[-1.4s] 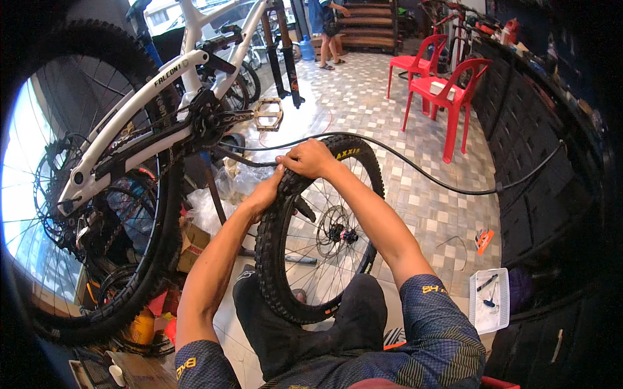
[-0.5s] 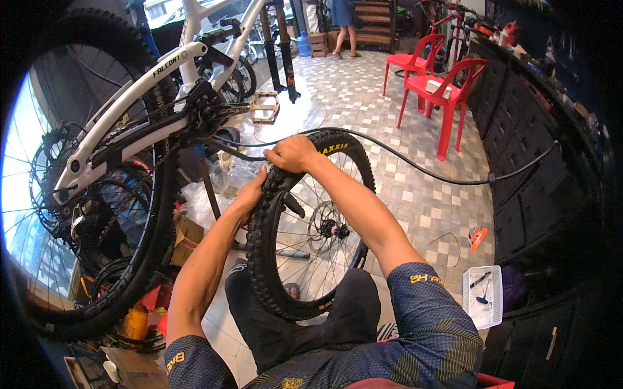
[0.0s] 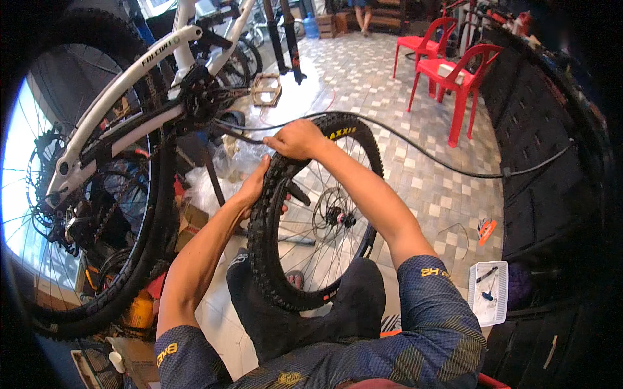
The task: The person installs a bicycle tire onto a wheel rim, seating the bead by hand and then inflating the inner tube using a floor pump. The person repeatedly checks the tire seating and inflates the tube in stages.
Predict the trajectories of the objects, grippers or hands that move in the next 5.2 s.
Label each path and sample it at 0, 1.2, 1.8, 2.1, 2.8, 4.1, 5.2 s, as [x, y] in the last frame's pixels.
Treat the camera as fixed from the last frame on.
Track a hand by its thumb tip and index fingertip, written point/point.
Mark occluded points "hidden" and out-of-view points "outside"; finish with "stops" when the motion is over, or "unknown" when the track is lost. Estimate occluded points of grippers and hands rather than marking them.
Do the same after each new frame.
bicycle wheel with black Maxxis tire: [316, 212] [308, 217] [314, 217] [313, 219] [314, 216] [306, 199] [311, 204]
left hand: [267, 155]/[289, 178] [249, 206]/[262, 216] [271, 192]/[278, 208] [271, 195]/[272, 208] [261, 189]/[253, 190] [274, 167]/[270, 174] [296, 158]/[263, 158]
right hand: [267, 142]/[284, 146] [262, 163]/[278, 158] [274, 188]/[290, 170] [280, 193]/[289, 175] [293, 169]/[281, 141] [280, 157]/[288, 139] [272, 158]/[279, 140]

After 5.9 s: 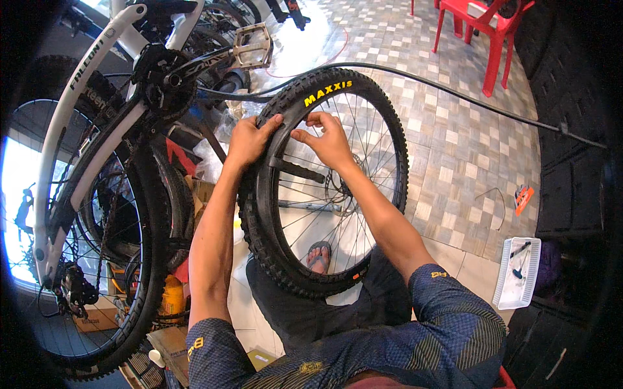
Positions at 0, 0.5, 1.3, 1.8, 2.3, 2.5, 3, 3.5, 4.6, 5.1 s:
bicycle wheel with black Maxxis tire: [323, 183] [325, 182] [322, 182] [325, 187] [321, 200] [320, 205] [333, 203] [339, 202] [333, 199] [332, 191]
black tire lever: [298, 170] [298, 170] [298, 170] [298, 170] [311, 180] [310, 185] [306, 169] [313, 145] [290, 176] [311, 173]
left hand: [279, 117]/[265, 133] [279, 117]/[270, 133] [275, 118]/[280, 136] [275, 119]/[284, 132] [295, 118]/[311, 132] [294, 122]/[311, 134] [283, 116]/[304, 122] [280, 116]/[296, 115] [319, 112]/[276, 103] [318, 111]/[278, 104]
right hand: [293, 136]/[309, 120] [291, 136]/[303, 118] [284, 132]/[291, 122] [293, 132]/[307, 119] [306, 184]/[322, 169] [309, 187]/[325, 174] [305, 161]/[316, 156] [309, 127]/[323, 123] [282, 146]/[290, 137] [311, 121]/[320, 113]

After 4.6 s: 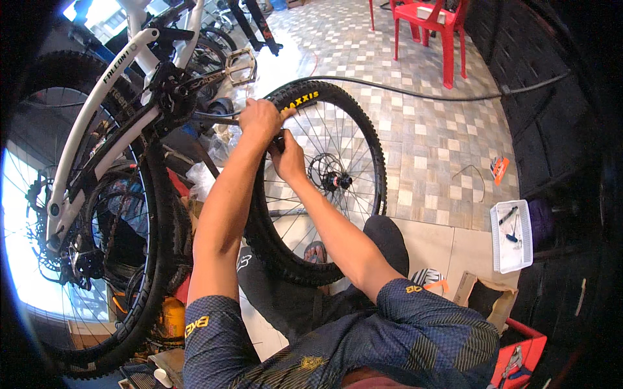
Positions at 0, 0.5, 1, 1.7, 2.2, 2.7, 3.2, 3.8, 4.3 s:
bicycle wheel with black Maxxis tire: [317, 183] [316, 178] [313, 177] [312, 173] [312, 169] [313, 172] [327, 179] [331, 186] [328, 187]
black tire lever: [279, 143] [294, 131] [294, 131] [294, 131] [294, 131] [294, 131] [321, 141] [318, 136] [314, 134]
left hand: [296, 112]/[261, 110] [295, 113]/[262, 112] [295, 116]/[263, 115] [291, 106]/[274, 116] [286, 108]/[287, 115] [284, 113]/[290, 118] [324, 97]/[326, 105] [322, 98]/[322, 106] [313, 101]/[313, 108]
right hand: [269, 142]/[275, 135] [290, 122]/[297, 116] [284, 128]/[278, 120] [285, 125]/[283, 129] [286, 125]/[285, 135] [290, 128]/[287, 140] [335, 116]/[328, 124] [325, 139]/[339, 134] [314, 135]/[325, 133]

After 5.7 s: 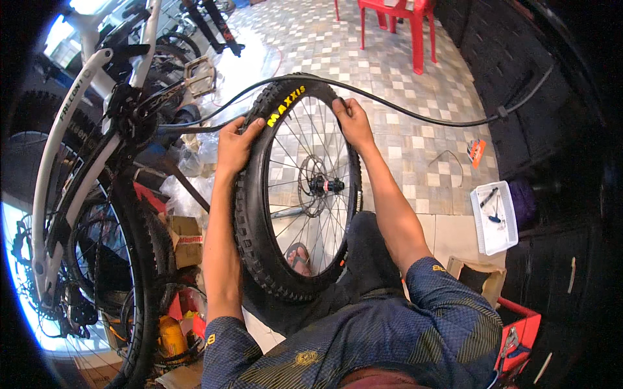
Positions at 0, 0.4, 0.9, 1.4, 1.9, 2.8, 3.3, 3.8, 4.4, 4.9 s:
bicycle wheel with black Maxxis tire: [300, 189] [286, 188] [277, 199] [282, 198] [281, 196] [285, 200] [285, 204] [285, 203] [287, 202] [288, 200]
black tire lever: [346, 107] [287, 130] [273, 148] [250, 156] [243, 150] [272, 178] [234, 206] [229, 225] [232, 212] [232, 177]
left hand: [264, 119]/[261, 128] [249, 129]/[248, 130] [234, 140]/[217, 144] [239, 166]/[209, 165] [234, 161]/[216, 171] [239, 142]/[232, 143] [240, 147]/[234, 147] [241, 144]/[231, 142] [238, 146]/[236, 147] [230, 145]/[236, 148]
right hand: [333, 102]/[337, 110] [277, 135]/[284, 136] [272, 149]/[271, 142] [238, 155]/[245, 156] [233, 150]/[246, 152] [278, 149]/[284, 133] [256, 158]/[257, 147] [254, 173]/[255, 160] [248, 170]/[261, 161] [245, 145]/[256, 138]

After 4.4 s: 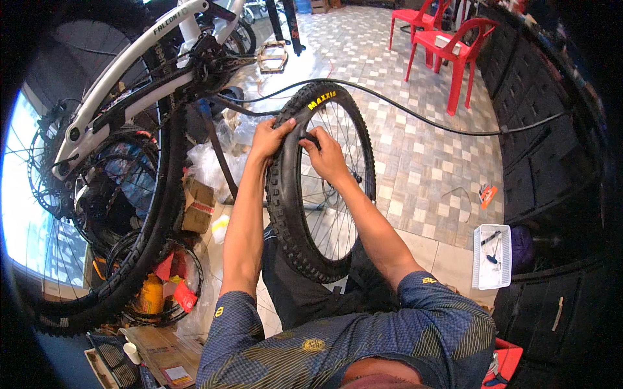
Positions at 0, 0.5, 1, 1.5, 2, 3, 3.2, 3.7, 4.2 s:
black tire lever: [311, 139] [314, 120] [315, 132] [318, 140] stops
left hand: [295, 121]/[290, 124] [289, 119]/[291, 125] [296, 113]/[281, 104] [318, 115]/[291, 98] [312, 121]/[287, 95] [321, 123]/[302, 101] [320, 124]/[303, 99] [320, 128]/[300, 120] [322, 126]/[307, 122]
right hand: [301, 141]/[311, 139] [301, 123]/[312, 121] [299, 129]/[307, 125] [316, 116]/[320, 115] [313, 107]/[307, 115] [321, 113]/[322, 120] [321, 112]/[320, 118] [322, 114]/[322, 118] [326, 112]/[324, 123]

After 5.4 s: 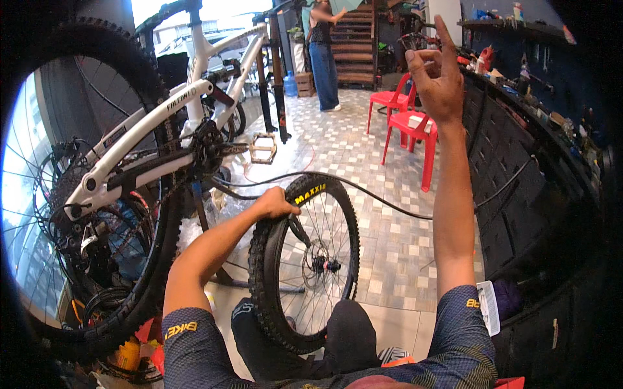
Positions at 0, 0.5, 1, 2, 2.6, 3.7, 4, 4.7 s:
left hand: [298, 213]/[283, 207] [300, 212]/[284, 206] [305, 208]/[287, 206] [296, 201]/[280, 202] [296, 201]/[284, 190] [302, 202]/[285, 190] [301, 201]/[286, 189] [306, 199]/[291, 185]
right hand: [410, 57]/[438, 23] [365, 115]/[376, 75] [305, 199]/[310, 199] [301, 204]/[295, 206] [302, 204]/[295, 206] [269, 147]/[264, 145] [264, 148]/[258, 147] [263, 145]/[260, 142]

